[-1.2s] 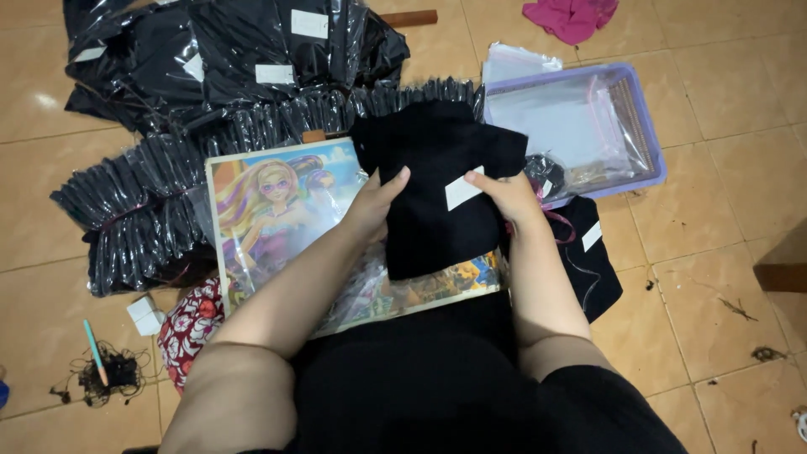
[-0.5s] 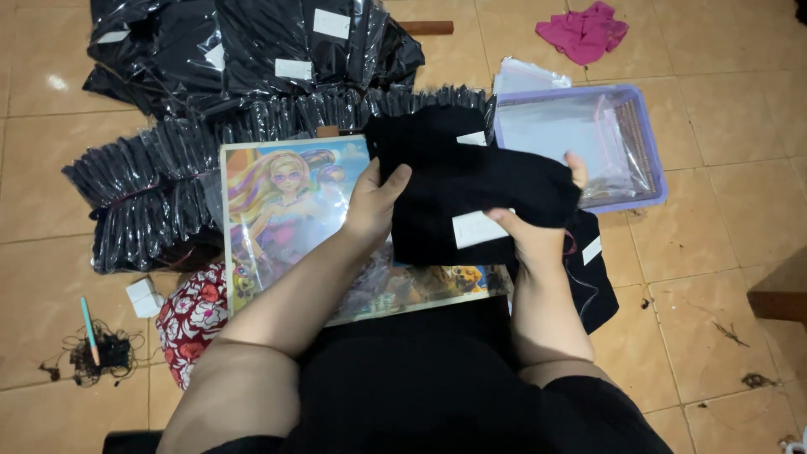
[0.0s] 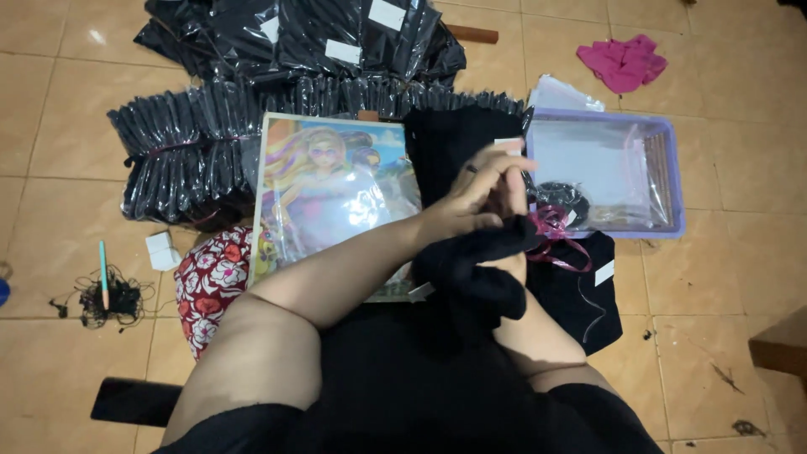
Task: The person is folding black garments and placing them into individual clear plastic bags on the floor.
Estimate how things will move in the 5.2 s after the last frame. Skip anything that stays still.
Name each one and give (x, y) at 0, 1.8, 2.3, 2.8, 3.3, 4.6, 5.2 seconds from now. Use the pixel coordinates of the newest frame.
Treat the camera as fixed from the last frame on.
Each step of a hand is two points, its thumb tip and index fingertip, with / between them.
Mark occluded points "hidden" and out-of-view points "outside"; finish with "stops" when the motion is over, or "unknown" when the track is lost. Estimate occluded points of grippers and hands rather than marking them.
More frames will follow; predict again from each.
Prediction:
folded black garment with white tag: (477, 271) (421, 256) (413, 275) (409, 255) (396, 252) (393, 218) (401, 203)
clear plastic bag: (334, 208) (316, 194) (329, 184) (342, 170) (346, 166) (390, 131) (421, 131)
left hand: (494, 226)/(521, 172) (340, 195)/(346, 194) (369, 208)/(376, 205) (372, 219)/(379, 219) (386, 216)/(386, 216) (359, 215)/(365, 182) (374, 209)/(337, 155)
right hand: (500, 277)/(486, 248) (399, 232)/(398, 230) (365, 244)/(364, 230) (390, 213)/(394, 200) (389, 222)/(389, 204) (393, 189)/(401, 186) (409, 192)/(417, 174)

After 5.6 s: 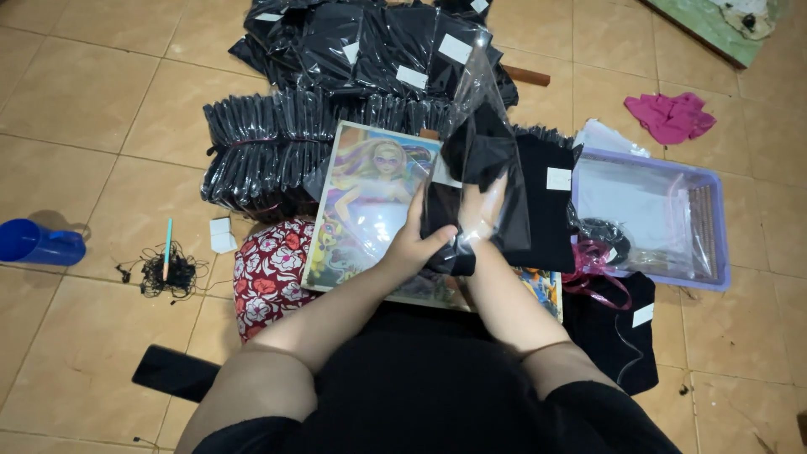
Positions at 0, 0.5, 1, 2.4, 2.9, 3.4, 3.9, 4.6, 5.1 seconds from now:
folded black garment with white tag: (473, 189) (425, 214) (426, 210) (409, 209) (417, 211) (416, 210) (405, 214) stops
clear plastic bag: (477, 164) (421, 196) (425, 197) (411, 197) (416, 199) (416, 198) (405, 200) stops
left hand: (451, 223)/(422, 175) (382, 204)/(418, 198) (407, 194)/(417, 195) (388, 175)/(373, 159) (376, 160)/(375, 163) (384, 173)/(369, 161) (365, 165)/(354, 158) (365, 157)/(351, 149) (360, 184)/(342, 175)
right hand: (463, 169)/(485, 152) (405, 186)/(425, 154) (431, 195)/(422, 175) (414, 162)/(421, 153) (407, 197)/(408, 173) (392, 211)/(397, 188) (399, 207)/(388, 195) (365, 226)/(356, 193) (444, 250)/(442, 239)

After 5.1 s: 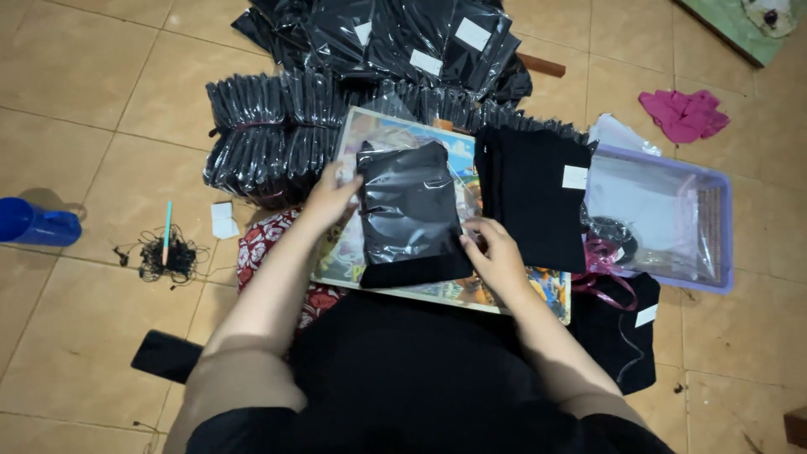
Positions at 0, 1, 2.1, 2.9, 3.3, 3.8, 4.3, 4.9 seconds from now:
folded black garment with white tag: (411, 214) (410, 219) (410, 186) (407, 188) (408, 185) (407, 186) (383, 169) (388, 199)
clear plastic bag: (411, 195) (412, 199) (410, 180) (406, 182) (408, 178) (407, 180) (380, 163) (384, 190)
left hand: (370, 178)/(350, 166) (372, 250)/(366, 241) (359, 254)/(361, 257) (370, 250)/(362, 236) (380, 241)/(379, 229) (372, 245)/(376, 223) (377, 238)/(385, 214) (325, 159)/(324, 150)
right hand: (454, 249)/(452, 237) (458, 261)/(453, 257) (458, 268)/(451, 262) (414, 281)/(405, 266) (415, 261)/(415, 231) (393, 237)/(393, 199) (366, 176)/(358, 154) (365, 219)/(360, 202)

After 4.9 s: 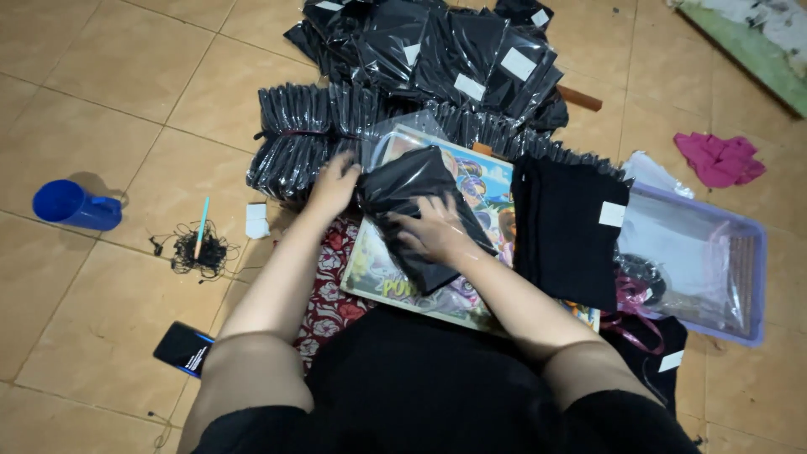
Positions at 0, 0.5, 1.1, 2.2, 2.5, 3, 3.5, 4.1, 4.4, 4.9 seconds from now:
folded black garment with white tag: (422, 217) (418, 217) (415, 218) (419, 209) (434, 241) (432, 240) (432, 236) (443, 214) stops
clear plastic bag: (420, 208) (416, 208) (414, 210) (419, 209) (434, 243) (433, 245) (432, 241) (443, 220) stops
left hand: (367, 173)/(365, 164) (356, 157)/(364, 162) (353, 169)/(340, 155) (360, 171)/(334, 149) (401, 194)/(376, 152) (417, 266)/(399, 242) (399, 307)/(381, 306) (394, 282)/(385, 286) (404, 276)/(396, 281) (406, 285)/(396, 290)
right hand: (398, 235)/(394, 217) (378, 197)/(366, 185) (363, 211)/(355, 182) (404, 225)/(408, 179) (473, 296)/(462, 278) (478, 287)/(483, 287) (484, 303)/(478, 313) (479, 289)/(483, 284) (437, 311)/(427, 289) (413, 226)/(405, 198)

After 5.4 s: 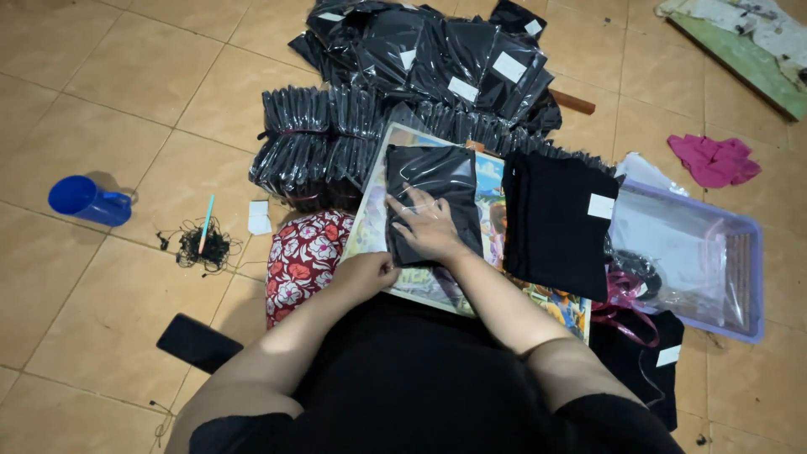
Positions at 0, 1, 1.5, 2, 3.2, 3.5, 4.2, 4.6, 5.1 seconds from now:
left hand: (400, 272)/(389, 275) (446, 195)/(447, 168) (416, 257)/(391, 253) (390, 262)/(381, 264) (386, 265)/(385, 251) (389, 268)/(390, 253) (388, 273)/(391, 265) (398, 269)/(400, 261) (392, 265)/(392, 263)
right hand: (396, 227)/(387, 201) (462, 290)/(455, 275) (483, 270)/(488, 263) (466, 279)/(467, 280) (440, 267)/(426, 247) (415, 283)/(408, 246) (426, 313)/(418, 290) (473, 276)/(474, 269) (474, 265)/(480, 270)

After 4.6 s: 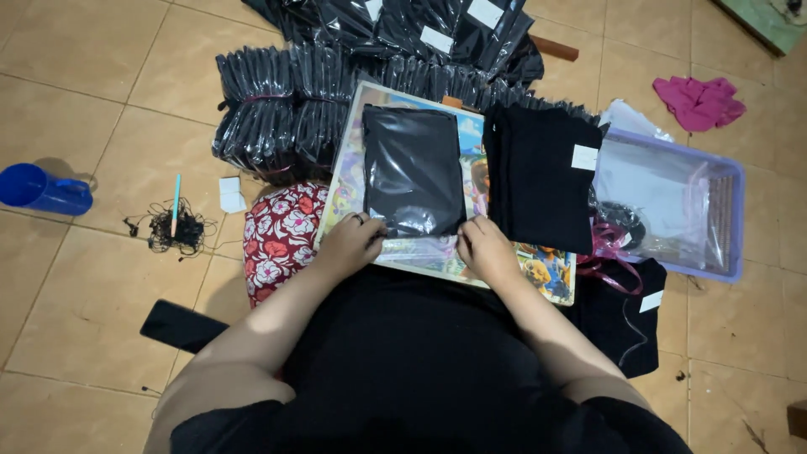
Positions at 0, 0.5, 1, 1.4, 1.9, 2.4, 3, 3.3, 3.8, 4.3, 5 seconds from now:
thin adhesive backing strip: hidden hidden hidden hidden (424, 245) (567, 334) hidden hidden hidden hidden hidden
left hand: (380, 240)/(382, 231) (375, 236)/(374, 233) (387, 244)/(387, 234) (423, 229)/(444, 216) (419, 238)/(442, 221) (418, 243)/(443, 224) (349, 258)/(354, 247) (360, 258)/(359, 253) (361, 255)/(360, 254) (357, 250)/(358, 248) (361, 218)/(355, 226)
right hand: (459, 240)/(459, 233) (459, 229)/(466, 233) (455, 240)/(461, 238) (441, 250)/(442, 244) (426, 258)/(430, 255) (588, 350)/(582, 348) (467, 255)/(467, 253) (460, 254)/(462, 252) (461, 255)/(459, 251) (469, 252)/(463, 249) (469, 228)/(465, 232)

